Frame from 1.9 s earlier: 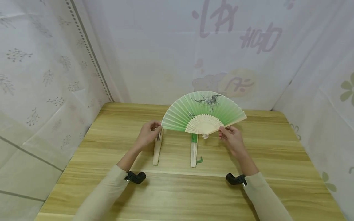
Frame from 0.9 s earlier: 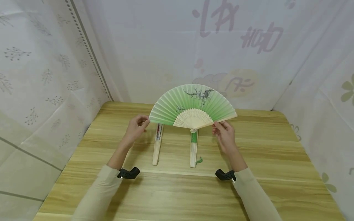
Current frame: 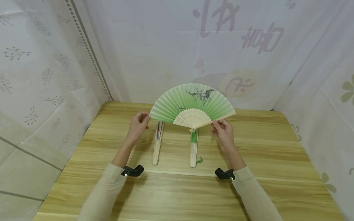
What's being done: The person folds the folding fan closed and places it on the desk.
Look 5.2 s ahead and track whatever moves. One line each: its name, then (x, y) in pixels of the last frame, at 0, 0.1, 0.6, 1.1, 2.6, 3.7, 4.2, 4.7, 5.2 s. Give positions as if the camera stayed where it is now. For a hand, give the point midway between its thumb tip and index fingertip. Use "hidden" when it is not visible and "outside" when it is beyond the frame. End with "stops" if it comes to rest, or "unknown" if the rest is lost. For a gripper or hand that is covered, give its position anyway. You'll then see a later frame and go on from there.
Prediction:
green folding fan: (192, 107) (193, 108) (192, 109) (193, 110) (194, 115) stops
left hand: (145, 116) (145, 116) (146, 112) (149, 110) (156, 109) (159, 109) (161, 107) (164, 105) (167, 102)
right hand: (209, 122) (209, 122) (208, 121) (207, 121) (205, 125) (204, 125) (203, 125) (201, 124) (199, 124)

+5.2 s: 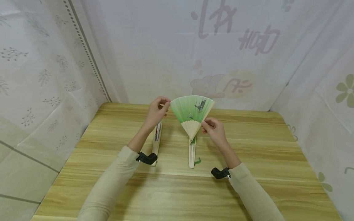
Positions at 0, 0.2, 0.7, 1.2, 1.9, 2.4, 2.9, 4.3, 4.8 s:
left hand: (166, 102) (166, 102) (170, 101) (173, 103) (176, 103) stops
right hand: (198, 123) (196, 124) (195, 124) (194, 124) (191, 124) (190, 124) stops

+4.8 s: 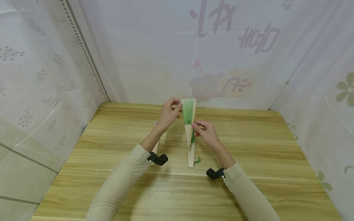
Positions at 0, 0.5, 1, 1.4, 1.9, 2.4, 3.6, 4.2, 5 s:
green folding fan: (189, 123) (189, 125) (189, 125) (189, 127) (189, 125) (190, 126) (196, 129) (204, 130) (215, 134)
left hand: (178, 104) (178, 104) (182, 110) (181, 112) (183, 116) (184, 121) (189, 129) (196, 130) (209, 132)
right hand: (187, 125) (188, 126) (187, 126) (187, 128) (186, 126) (189, 125) (194, 129) (202, 131) (214, 135)

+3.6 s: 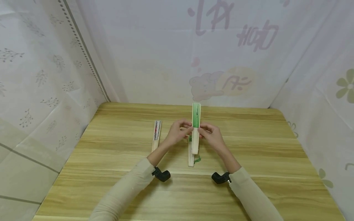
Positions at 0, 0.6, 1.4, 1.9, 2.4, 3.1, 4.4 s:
green folding fan: (196, 128) (203, 129) (215, 133) (221, 137) (223, 141) (227, 145) (226, 148)
left hand: (189, 128) (196, 129) (208, 131) (214, 136) (217, 140) (221, 146) (220, 149)
right hand: (194, 128) (202, 130) (214, 134) (220, 137) (223, 141) (226, 144) (226, 149)

